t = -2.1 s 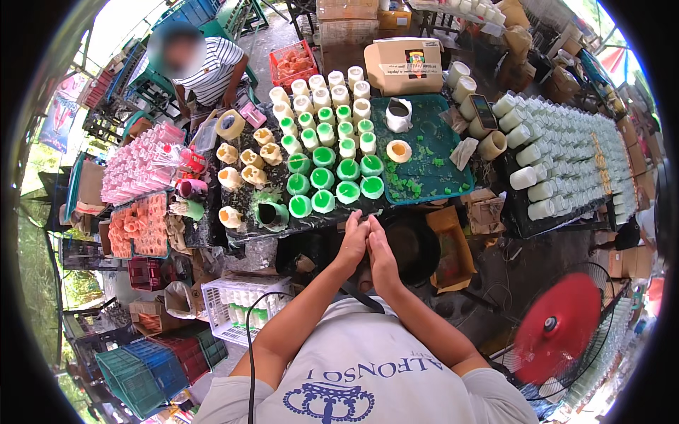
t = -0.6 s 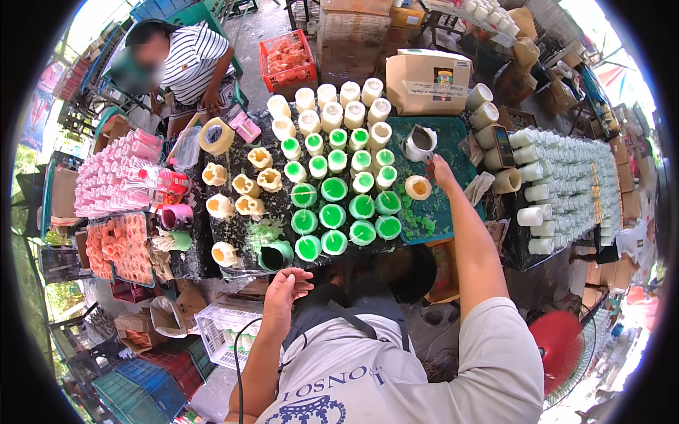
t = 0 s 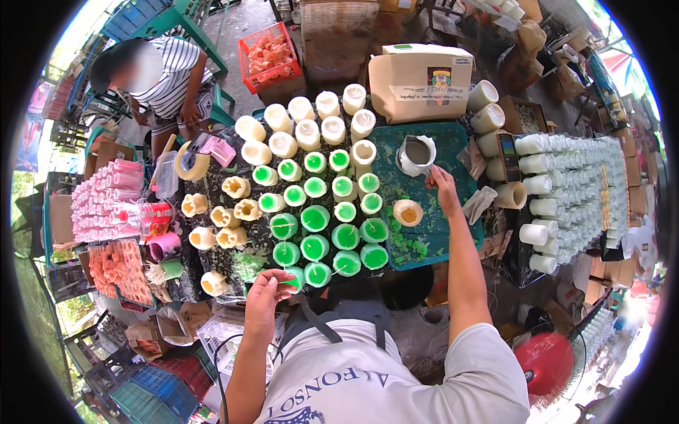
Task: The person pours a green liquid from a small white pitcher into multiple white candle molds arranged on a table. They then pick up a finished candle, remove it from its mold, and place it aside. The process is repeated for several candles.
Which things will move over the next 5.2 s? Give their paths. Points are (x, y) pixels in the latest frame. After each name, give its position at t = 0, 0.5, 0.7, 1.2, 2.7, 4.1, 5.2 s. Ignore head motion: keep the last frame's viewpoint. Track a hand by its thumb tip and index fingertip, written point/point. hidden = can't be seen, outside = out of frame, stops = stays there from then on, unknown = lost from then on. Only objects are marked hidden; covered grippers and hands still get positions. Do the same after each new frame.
small white wax-coated metal pitcher: (416, 155) (410, 152) (400, 152) (392, 151) (390, 155) (395, 129) (432, 167)
left hand: (272, 278)/(283, 274) (283, 256)/(292, 252) (283, 251)/(293, 247) unknown
right hand: (435, 166)/(429, 179) (434, 155)/(439, 171) (420, 152)/(434, 166) (409, 151)/(427, 163) (406, 152)/(426, 162) (415, 119)/(426, 135) (430, 175)/(422, 185)

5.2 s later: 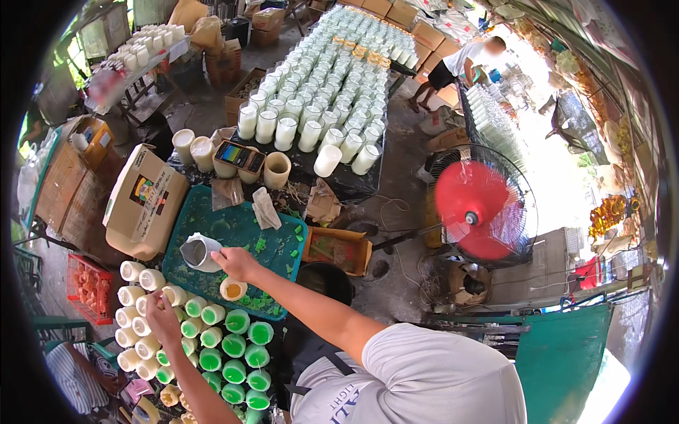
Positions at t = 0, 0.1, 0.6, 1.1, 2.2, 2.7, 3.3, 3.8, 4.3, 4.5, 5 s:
small white wax-coated metal pitcher: (201, 253) (201, 258) (177, 261) (164, 268) (158, 264) (159, 267) (162, 263) (151, 286) (145, 293) (146, 291) (149, 273)
left hand: (162, 296)/(159, 292) (164, 304)/(160, 300) (203, 351)/(201, 351) (217, 372)/(213, 371) (213, 364)/(208, 360) (213, 366)/(209, 363) (212, 369)/(207, 366) (213, 372)/(207, 370) stops
right hand: (211, 253)/(221, 261) (212, 259)/(219, 265) (180, 248)/(198, 250) (159, 257)/(179, 251) (151, 255)/(171, 245) (153, 259)/(172, 247) (155, 249)/(178, 246) (143, 275)/(162, 264) (136, 286)/(152, 269) (137, 285)/(151, 268) (139, 261)/(160, 252)

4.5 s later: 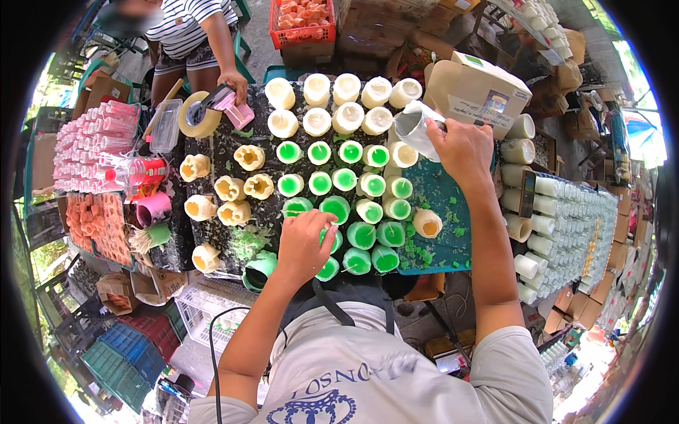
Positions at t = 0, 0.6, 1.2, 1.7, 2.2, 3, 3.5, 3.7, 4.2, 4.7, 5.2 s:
small white wax-coated metal pitcher: (418, 129) (433, 128) (439, 112) (439, 111) (439, 110) (416, 102) (419, 102) (417, 101) (388, 97) (384, 94) (378, 94)
left hand: (333, 230)/(333, 223) (334, 227)/(333, 220) (337, 226)/(336, 219) (336, 225)/(334, 218) (335, 225)/(334, 218) (329, 227)/(327, 221) (328, 228)/(327, 221) (327, 228)/(327, 221) (319, 229)/(319, 222) (314, 231)/(314, 223) unknown
right hand: (429, 121)/(447, 135) (453, 120)/(458, 140) (453, 96)/(461, 115) (451, 92)/(464, 111) (455, 94)/(463, 113) (428, 84)/(445, 105) (433, 85)/(449, 107) (435, 84)/(448, 108) (396, 78)/(419, 99) (390, 74)/(415, 96) (389, 73)/(412, 96)

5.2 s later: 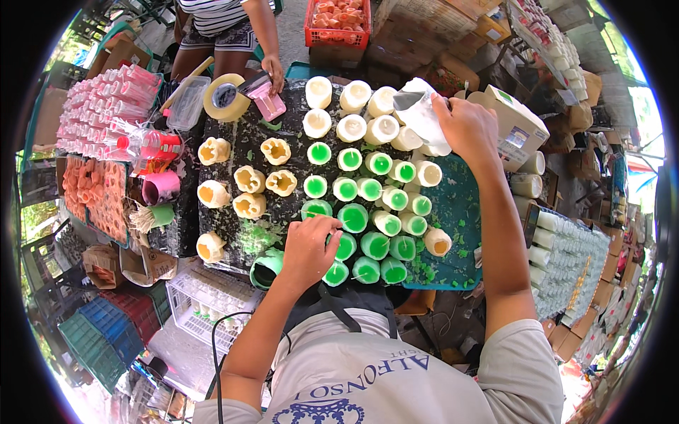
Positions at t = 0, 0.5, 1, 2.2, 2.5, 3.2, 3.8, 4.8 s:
small white wax-coated metal pitcher: (420, 113) (397, 106) (396, 105) (424, 145) (421, 143) (423, 145) (390, 136) (389, 132)
right hand: (436, 96)/(449, 121) (405, 88)/(426, 108) (403, 87)/(426, 109) (434, 129)/(454, 147) (431, 130)/(451, 147) (436, 129)/(452, 150) (399, 123)/(425, 138) (393, 117)/(420, 130)

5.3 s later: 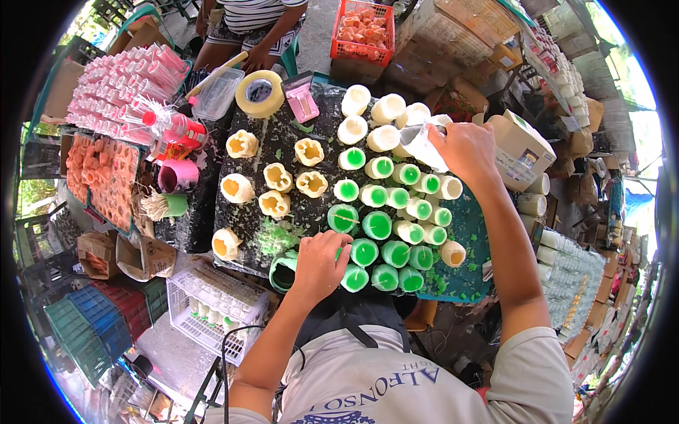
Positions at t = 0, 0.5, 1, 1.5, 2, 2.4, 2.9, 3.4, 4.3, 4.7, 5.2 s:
small white wax-coated metal pitcher: (423, 144) (417, 128) (396, 104) (394, 101) (393, 100) (397, 105) (388, 122) (387, 125) (396, 126) (442, 169) (465, 309)
left hand: (348, 249)/(349, 243) (343, 247)/(343, 242) (337, 244)/(336, 238) (329, 244)/(329, 237) (326, 244)/(327, 238) (325, 244)/(327, 239) (327, 249)/(329, 243) (324, 253)/(324, 247) (318, 264)/(318, 259) (312, 260)/(316, 254) (392, 276)/(391, 288)
right hand: (431, 128)/(451, 142) (430, 110)/(448, 134) (398, 83)/(421, 101) (393, 78)/(418, 94) (393, 77)/(420, 94) (401, 88)/(425, 106) (396, 110)/(422, 123) (391, 113)/(417, 124) (407, 114)/(427, 130) (473, 185)/(457, 196) (457, 332)/(438, 333)

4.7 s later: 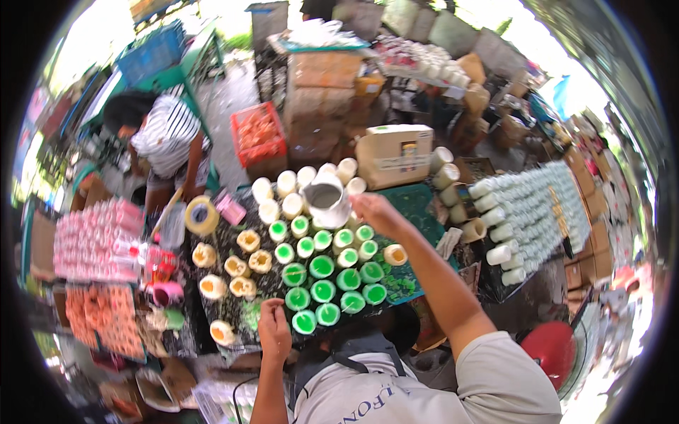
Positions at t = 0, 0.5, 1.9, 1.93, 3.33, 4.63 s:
small white wax-coated metal pitcher: (327, 200) (417, 282) (432, 339) (432, 341) (444, 358) (442, 342)
left hand: (279, 307)/(281, 303) (343, 292)/(350, 303) (361, 337)/(361, 340) (359, 339)/(360, 343) unknown
right hand: (352, 196)/(352, 211) (426, 303)/(413, 314) (437, 355)/(426, 362) (438, 356)/(427, 364) (451, 371)/(441, 381) (453, 353)/(443, 363)

